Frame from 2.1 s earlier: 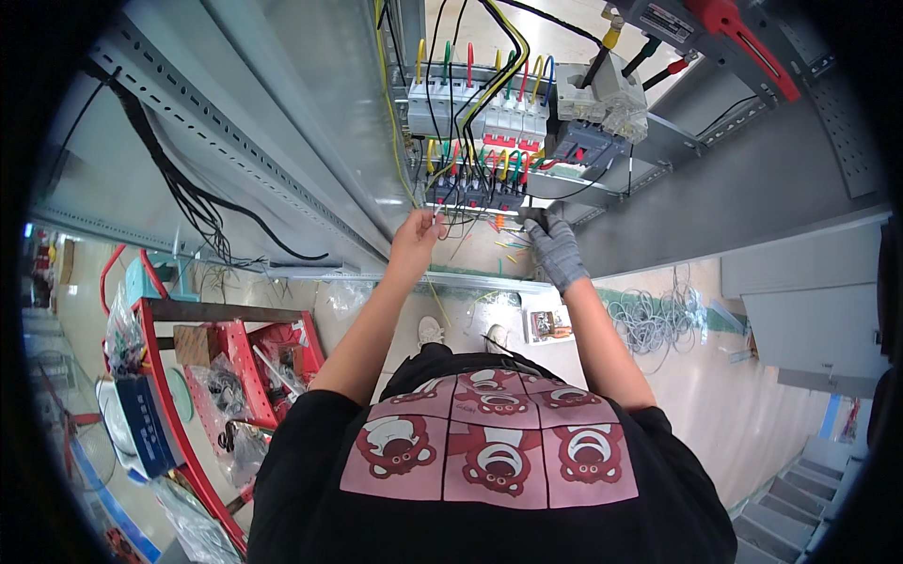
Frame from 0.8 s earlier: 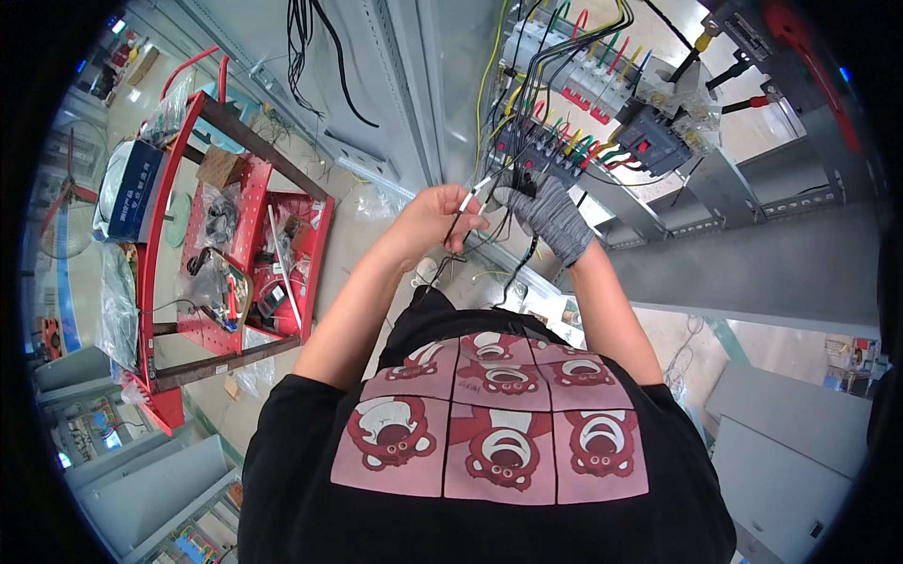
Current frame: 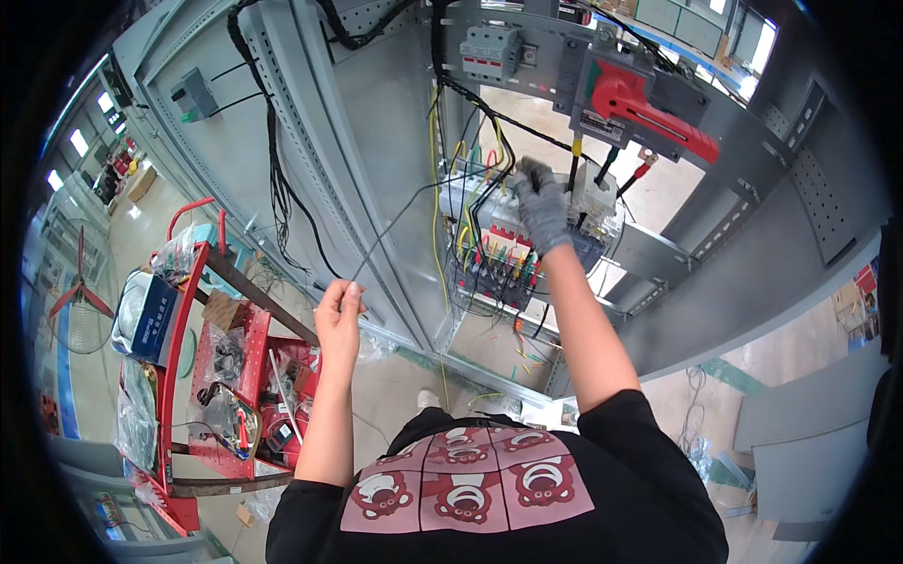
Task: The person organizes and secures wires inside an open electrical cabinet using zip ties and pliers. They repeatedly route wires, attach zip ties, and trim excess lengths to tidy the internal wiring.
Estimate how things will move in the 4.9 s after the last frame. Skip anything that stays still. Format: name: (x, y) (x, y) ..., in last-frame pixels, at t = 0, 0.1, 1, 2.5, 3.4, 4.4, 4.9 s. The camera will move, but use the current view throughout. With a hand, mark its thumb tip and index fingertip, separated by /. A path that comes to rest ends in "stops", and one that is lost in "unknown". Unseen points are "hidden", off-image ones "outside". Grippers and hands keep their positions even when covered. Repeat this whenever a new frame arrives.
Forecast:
black and yellow wire bundle: (505, 166) (509, 164) (493, 164) (504, 119) (512, 153) (505, 150) (503, 152)
black spiral cable wrap: (545, 310) (545, 310) (549, 232) (542, 235) (543, 234) (552, 242) (552, 242)
left hand: (355, 284)/(362, 293) (369, 282)/(373, 290) (476, 194)/(468, 196) (494, 128)/(496, 123) (495, 156)/(504, 146) (514, 148)/(518, 135) (502, 141)/(509, 148)
right hand: (515, 173)/(519, 162) (514, 149)/(518, 139) (511, 170)/(514, 165) (522, 139)/(523, 121) (516, 137)/(532, 129) (524, 147)/(528, 141) (530, 153)/(531, 149)

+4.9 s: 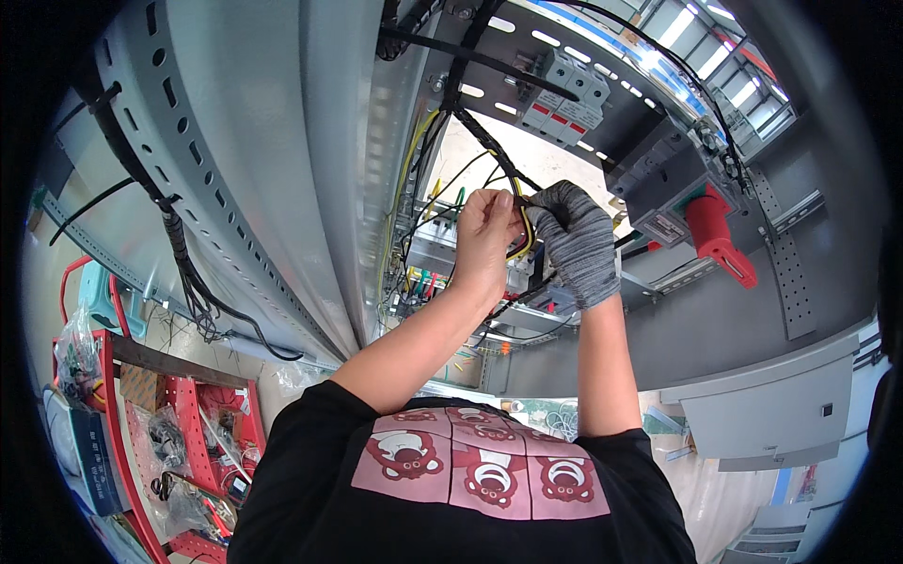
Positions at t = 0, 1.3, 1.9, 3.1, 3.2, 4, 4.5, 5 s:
black and yellow wire bundle: (526, 226) (506, 212) (506, 211) (516, 213) (516, 215) (518, 225) (513, 212) (517, 227)
black spiral cable wrap: (533, 290) (507, 293) (507, 275) (497, 264) (497, 264) (499, 261) (538, 285) (518, 301)
left hand: (505, 192)/(510, 199) (508, 220)/(516, 232) (508, 232)/(493, 237) (494, 193)/(487, 202) (488, 189)/(482, 205) (496, 222)/(502, 247) (520, 246)/(510, 248) (516, 219)/(510, 190)
right hand: (538, 211)/(538, 205) (521, 236)/(520, 224) (512, 215)/(511, 210) (518, 192)/(520, 185) (518, 193)/(521, 187) (512, 193)/(511, 193) (513, 208)/(514, 200) (525, 203)/(524, 202)

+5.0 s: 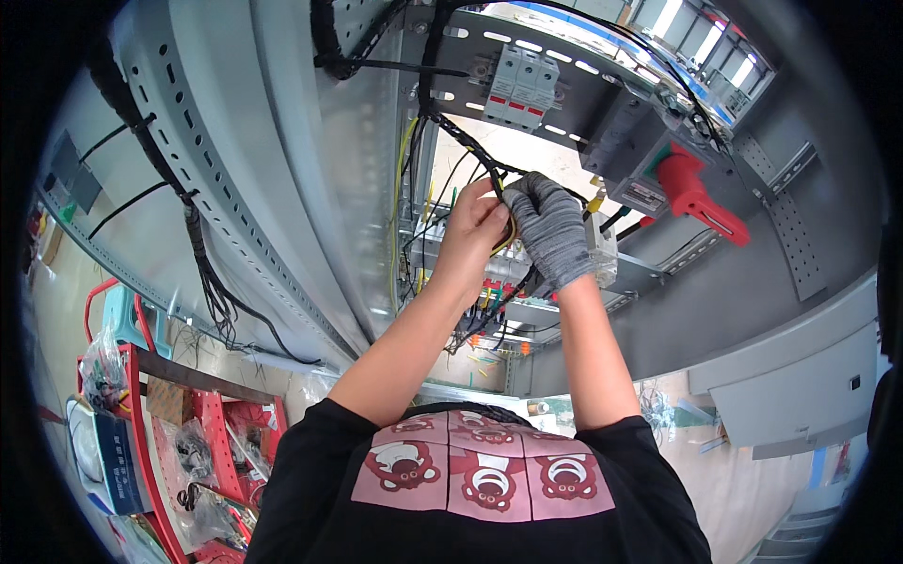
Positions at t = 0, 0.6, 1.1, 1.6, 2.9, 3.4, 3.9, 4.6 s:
black and yellow wire bundle: (508, 219) (506, 211) (506, 220) (517, 217) (510, 196) (503, 217) (501, 211) (519, 191)
black spiral cable wrap: (516, 289) (517, 265) (483, 254) (489, 253) (538, 256) (525, 281) (482, 281) (505, 193)
left hand: (505, 210)/(498, 184) (515, 197)/(498, 189) (487, 198)/(494, 186) (495, 192)/(494, 189) (519, 230)/(514, 228) (497, 192)/(496, 179) (501, 204)/(496, 178) (517, 200)/(518, 187)
right hand: (512, 194)/(513, 195) (508, 179)/(504, 180) (511, 196)/(514, 196) (519, 185)/(521, 184) (508, 187)/(515, 183) (510, 186)/(505, 184) (505, 180)/(503, 181) (515, 170)/(516, 158)

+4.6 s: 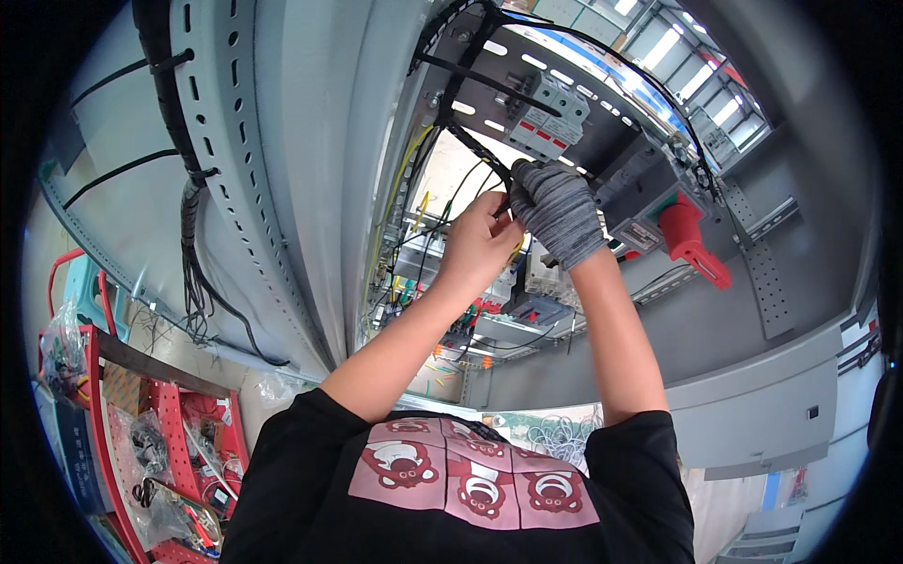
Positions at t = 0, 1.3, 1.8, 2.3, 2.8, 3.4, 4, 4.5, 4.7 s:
black and yellow wire bundle: (515, 211) (490, 212) (471, 235) (474, 216) (477, 226) (481, 222) (472, 234) (491, 245) (493, 246)
black spiral cable wrap: (501, 211) (526, 291) (431, 339) (513, 309) (486, 284) (508, 253) (517, 291) (533, 313) (528, 306)
left hand: (512, 219)/(513, 207) (487, 227)/(476, 226) (377, 438)/(372, 441) (478, 222)/(469, 190) (486, 211)/(489, 201) (508, 273)/(490, 269) (464, 217)/(471, 202) (475, 266)/(475, 265) (479, 263)/(478, 265)
right hand: (515, 191)/(518, 178) (490, 195)/(489, 212) (477, 209)/(470, 208) (485, 209)/(477, 201) (471, 223)/(466, 215) (485, 216)/(479, 235) (487, 218)/(477, 209) (496, 219)/(484, 217) (497, 219)/(484, 218)

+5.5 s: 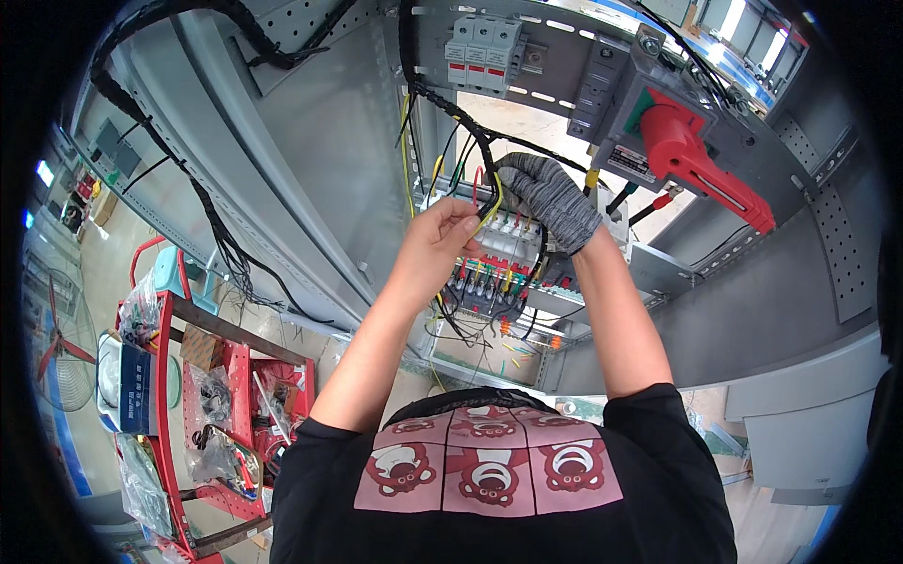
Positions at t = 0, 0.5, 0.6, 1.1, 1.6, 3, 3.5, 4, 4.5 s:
black and yellow wire bundle: (497, 197) (492, 197) (488, 197) (493, 194) (500, 201) (515, 190) stops
black spiral cable wrap: (539, 261) (536, 266) (531, 265) (464, 279) (591, 318) (574, 272) (542, 254) stops
thin black wire with white sleeve: hidden hidden hidden hidden (429, 203) (441, 242) (371, 251) (365, 276) (383, 276)
left hand: (473, 217)/(478, 221) (474, 189)/(486, 186) (479, 181)/(492, 173) (483, 178)/(477, 179) (518, 329)/(519, 321) (447, 272)/(443, 267) (396, 273)/(397, 278) (353, 296)/(374, 289) (399, 405)/(408, 412)
right hand: (500, 172)/(490, 173) (498, 175)/(491, 174) (498, 177)/(494, 183) (498, 176)/(493, 190) (498, 185)/(496, 195) (514, 164)/(517, 181) (522, 198)/(528, 172) (405, 389)/(405, 394) (396, 331)/(395, 339)

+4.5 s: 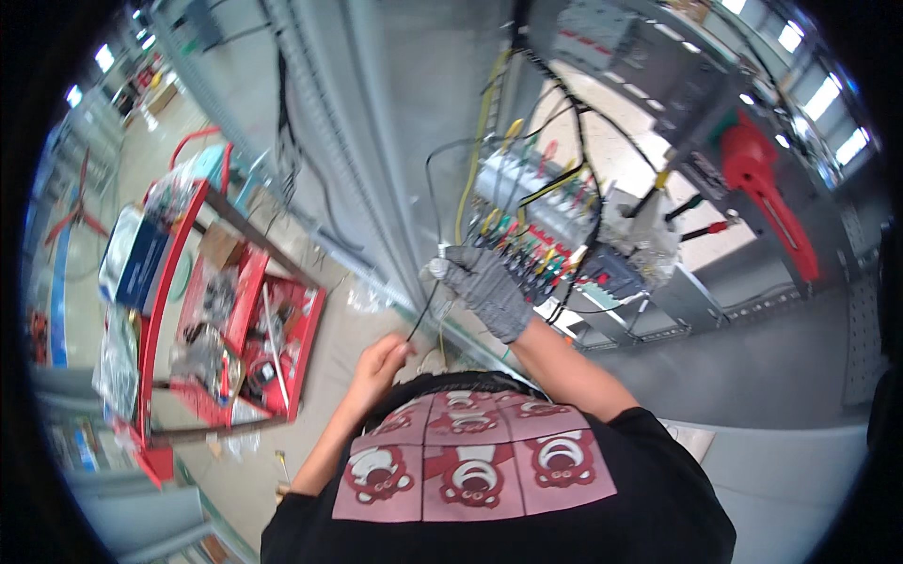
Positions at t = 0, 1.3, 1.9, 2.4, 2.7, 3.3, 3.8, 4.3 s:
black and yellow wire bundle: (581, 164) (581, 164) (581, 164) (581, 164) (581, 164) (584, 169) (567, 172) (559, 170)
black spiral cable wrap: (590, 243) (590, 243) (590, 243) (590, 243) (590, 243) (574, 268) (520, 244) (574, 238)
thin black wire with white sleeve: (435, 211) (480, 207) (462, 202) (458, 191) (463, 185) (501, 180) hidden hidden
left hand: (405, 345)/(412, 355) (487, 245)/(490, 234) (466, 249)/(466, 247) (441, 249)/(442, 246) (438, 248)/(437, 248) (539, 208)/(552, 178) (557, 171)/(566, 156) (571, 301)/(560, 293)
right hand: (430, 267)/(426, 276) (496, 240)/(499, 232) (482, 188)/(482, 189) (461, 186)/(460, 186) (486, 143)/(484, 153) (605, 179)/(605, 163) (574, 168)/(569, 167) (564, 167)/(556, 173)

